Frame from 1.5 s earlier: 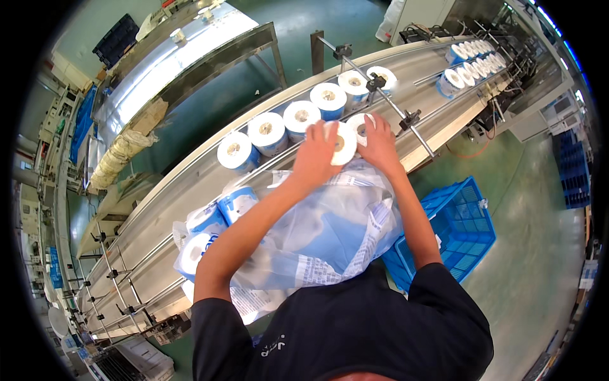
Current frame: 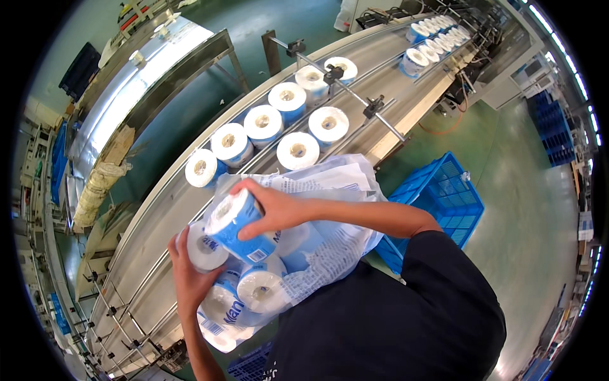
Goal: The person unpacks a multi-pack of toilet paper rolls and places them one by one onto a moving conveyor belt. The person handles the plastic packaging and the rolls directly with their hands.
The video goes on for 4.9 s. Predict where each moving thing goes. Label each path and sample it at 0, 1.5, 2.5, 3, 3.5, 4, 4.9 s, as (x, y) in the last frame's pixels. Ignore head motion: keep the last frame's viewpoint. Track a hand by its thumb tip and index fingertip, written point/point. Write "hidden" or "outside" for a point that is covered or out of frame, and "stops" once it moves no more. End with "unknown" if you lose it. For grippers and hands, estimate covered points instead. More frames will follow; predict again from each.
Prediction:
blue-wrapped toilet roll: (243, 227) (367, 99) stops
blue-wrapped toilet roll: (207, 247) (221, 278) (222, 274) (231, 244) (291, 161) (310, 142) (302, 148)
blue-wrapped toilet roll: (262, 288) (262, 288) (262, 288) (262, 288) (262, 288) (323, 252) (221, 204)
opened printed plastic bag: (309, 229) (309, 229) (282, 241) (272, 247) (284, 227) (280, 228) (279, 257)
left hand: (223, 267)/(191, 227) (229, 300)/(199, 267) (203, 272)/(201, 267) (267, 281)/(264, 269) (297, 259)/(297, 227) (311, 278)/(337, 228) (235, 224)/(196, 186)
right hand: (245, 237)/(234, 195) (340, 130)/(339, 126) (255, 285)/(217, 265) (260, 238)/(221, 195) (310, 145)/(290, 117) (315, 150)/(309, 127) (285, 297)/(270, 285)

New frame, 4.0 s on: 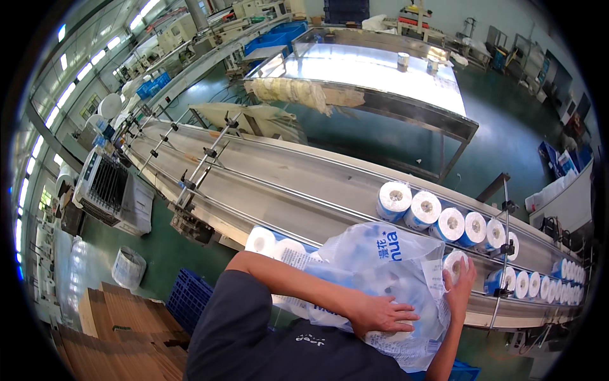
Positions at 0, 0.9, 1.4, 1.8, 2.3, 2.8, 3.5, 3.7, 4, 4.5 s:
blue-wrapped toilet roll: (324, 301) (324, 301) (324, 301) (324, 301) (326, 301) (401, 241) stops
blue-wrapped toilet roll: (390, 330) (393, 236) (423, 252) (423, 252) (423, 252) (423, 251) (423, 251) (432, 247) (395, 251) (387, 267)
opened printed plastic bag: (381, 286) (364, 299) (360, 303) (360, 295) (371, 285) (345, 301) (338, 290) (341, 290) (336, 300) (336, 300)
left hand: (358, 332)/(412, 329) (378, 254)/(397, 209) (344, 244)/(362, 211) (261, 291)/(269, 292) (280, 278)/(282, 275) (258, 296)/(257, 292) (226, 268)/(224, 250) (273, 255)/(280, 241) (388, 213)/(398, 218) (381, 233)/(385, 242)
right hand: (450, 274)/(464, 259) (332, 320)/(334, 304) (382, 332)/(384, 324) (356, 323)/(346, 306) (333, 319)/(313, 301) (387, 269)/(414, 223) (413, 255)/(431, 237) (428, 248)/(445, 234) (427, 236)/(416, 227) (412, 247)/(397, 244)

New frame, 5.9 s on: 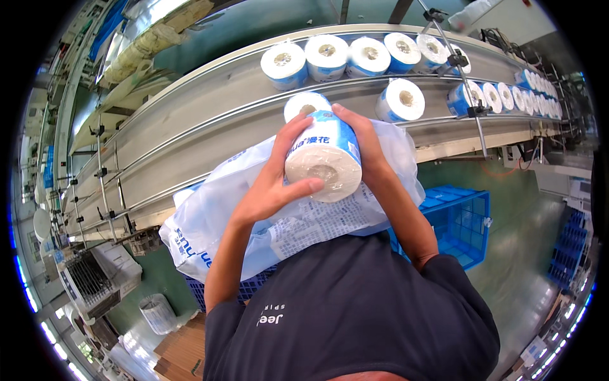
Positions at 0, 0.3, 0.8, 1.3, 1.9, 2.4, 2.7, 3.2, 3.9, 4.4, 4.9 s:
blue-wrapped toilet roll: (305, 108) (305, 108) (305, 108) (310, 113) (327, 107) (394, 98) stops
blue-wrapped toilet roll: (324, 155) (325, 147) (367, 73) (362, 102) (376, 100) (431, 101) stops
opened printed plastic bag: (295, 210) (295, 210) (295, 210) (295, 210) (295, 210) (295, 210) (295, 210) (281, 209) (284, 194) (289, 155) (316, 135)
left hand: (317, 174)/(311, 124) (317, 181)/(308, 110) (285, 111)/(273, 98) (299, 124)/(286, 110) (310, 118)/(304, 107) (379, 112)/(374, 93) (369, 98)/(367, 81) (228, 245)/(200, 199) (252, 195)/(246, 181) (279, 220)/(224, 185) (270, 214)/(248, 190)
right hand: (335, 106)/(320, 113) (346, 96)/(330, 97) (373, 68)/(378, 57) (357, 127)/(357, 99) (347, 122)/(344, 100) (358, 144)/(362, 133) (353, 163)/(356, 148) (350, 210)/(339, 191) (313, 220)/(288, 147) (290, 165)/(286, 144) (326, 145)/(325, 126)

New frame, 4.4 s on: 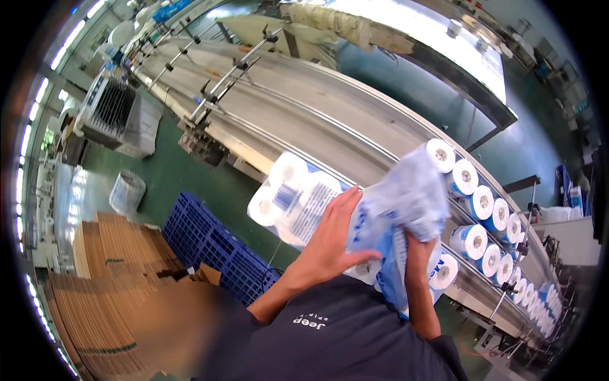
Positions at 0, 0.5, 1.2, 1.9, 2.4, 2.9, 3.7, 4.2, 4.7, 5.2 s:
opened printed plastic bag: (400, 219) (419, 221) (454, 154) outside hidden hidden hidden hidden hidden hidden
sealed toilet roll multi-pack: (328, 224) (328, 224) (343, 239) (330, 208) (332, 231) (346, 255) (347, 226) (343, 222) (336, 221) (349, 225)
left hand: (379, 256)/(366, 199) (360, 244)/(364, 215) (278, 201)/(291, 192) (285, 185)/(291, 173) (283, 208)/(287, 191) (264, 214)/(269, 199) (301, 195)/(304, 191) (269, 209)/(268, 199) (260, 213)/(256, 192) (321, 224)/(331, 204)
right hand: (398, 226)/(406, 211) (421, 234)/(430, 222) (457, 154)/(467, 148) outside (315, 28)/(320, 27) (482, 249)/(487, 252) (415, 277)/(424, 278) (272, 187)/(278, 186) (338, 240)/(342, 239) (362, 266)/(365, 264)

